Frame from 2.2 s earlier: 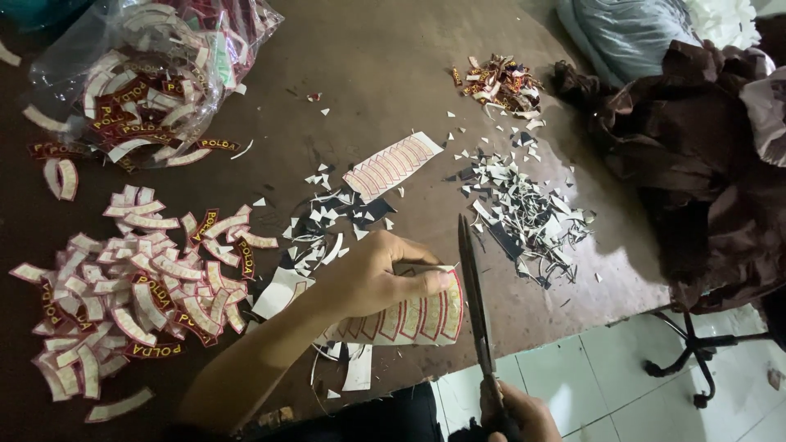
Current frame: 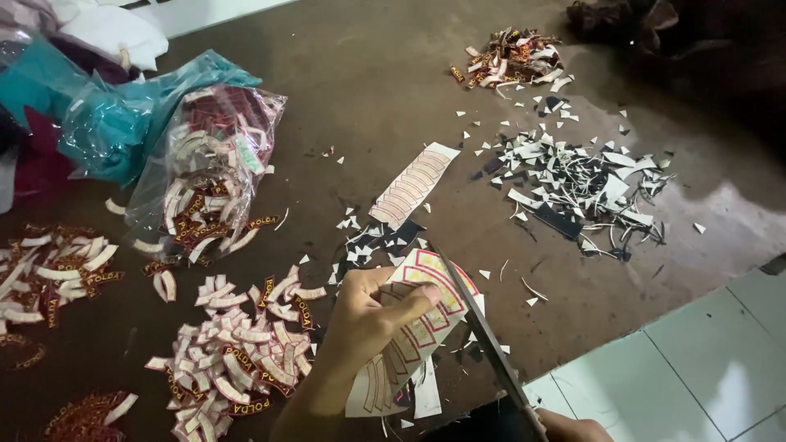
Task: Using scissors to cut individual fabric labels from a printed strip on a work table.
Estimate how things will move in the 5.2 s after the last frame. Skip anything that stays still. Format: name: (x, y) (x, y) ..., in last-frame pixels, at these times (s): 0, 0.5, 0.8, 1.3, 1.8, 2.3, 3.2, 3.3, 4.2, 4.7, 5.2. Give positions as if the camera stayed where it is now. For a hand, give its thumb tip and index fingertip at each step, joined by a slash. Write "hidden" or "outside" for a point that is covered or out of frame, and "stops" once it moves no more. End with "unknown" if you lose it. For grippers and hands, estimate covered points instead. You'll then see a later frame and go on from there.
large black-handled scissors: (501, 366) (504, 364) (501, 359) (502, 358) (507, 357) (515, 358) (514, 355) (517, 355) (520, 351) (525, 347) (513, 342)
strip of red-outlined fabric labels: (409, 334) (407, 333) (407, 331) (408, 331) (405, 333) (401, 336) (397, 351) (397, 352) (399, 357) (400, 351) (397, 348)
left hand: (436, 293)/(427, 312) (432, 288)/(440, 294) (435, 288)/(436, 302) (434, 288)/(426, 298) (436, 289)/(414, 315) (437, 296)/(424, 315) (436, 320)/(446, 327) (441, 318)/(440, 331) (435, 322)/(444, 329) (441, 309)/(447, 315) (435, 317)/(435, 319)
right hand: (526, 437)/(516, 430) (531, 437)/(514, 421) (524, 434)/(515, 427) (523, 429)/(519, 426) (532, 436)/(518, 407) (543, 427)/(548, 435) (544, 412)/(559, 432) (537, 407)/(553, 430) (549, 424)/(549, 421) (551, 409)/(555, 417) (529, 423)/(551, 416)

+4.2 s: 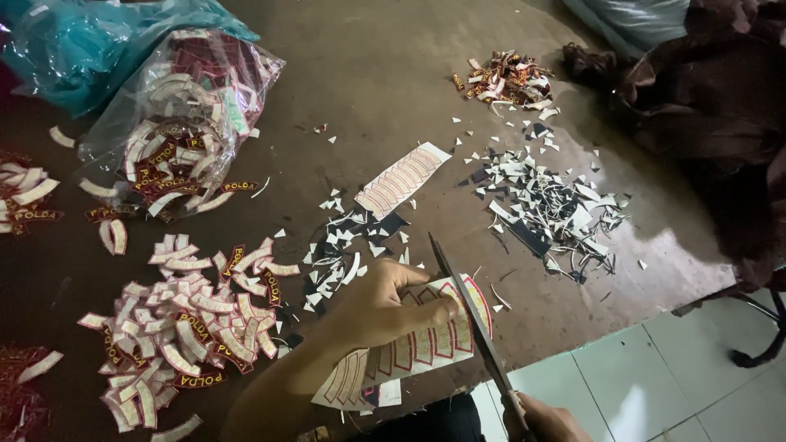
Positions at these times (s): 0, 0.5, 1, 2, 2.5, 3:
large black-handled scissors: (489, 356) (493, 353) (489, 346) (514, 268) hidden hidden
strip of red-outlined fabric labels: (402, 344) (400, 339) (395, 335) (405, 335) (386, 305) (389, 304)
single curved fabric label: (480, 303) (478, 301) (467, 301) (459, 366) stops
left hand: (450, 313)/(445, 323) (449, 303)/(449, 309) (440, 310)/(436, 312) (453, 326)/(453, 314) (422, 266)/(404, 285) (426, 269)/(423, 282)
right hand: (506, 426)/(507, 423) (509, 412)/(512, 420) (498, 422)/(513, 418) (476, 329)/(484, 341) unknown

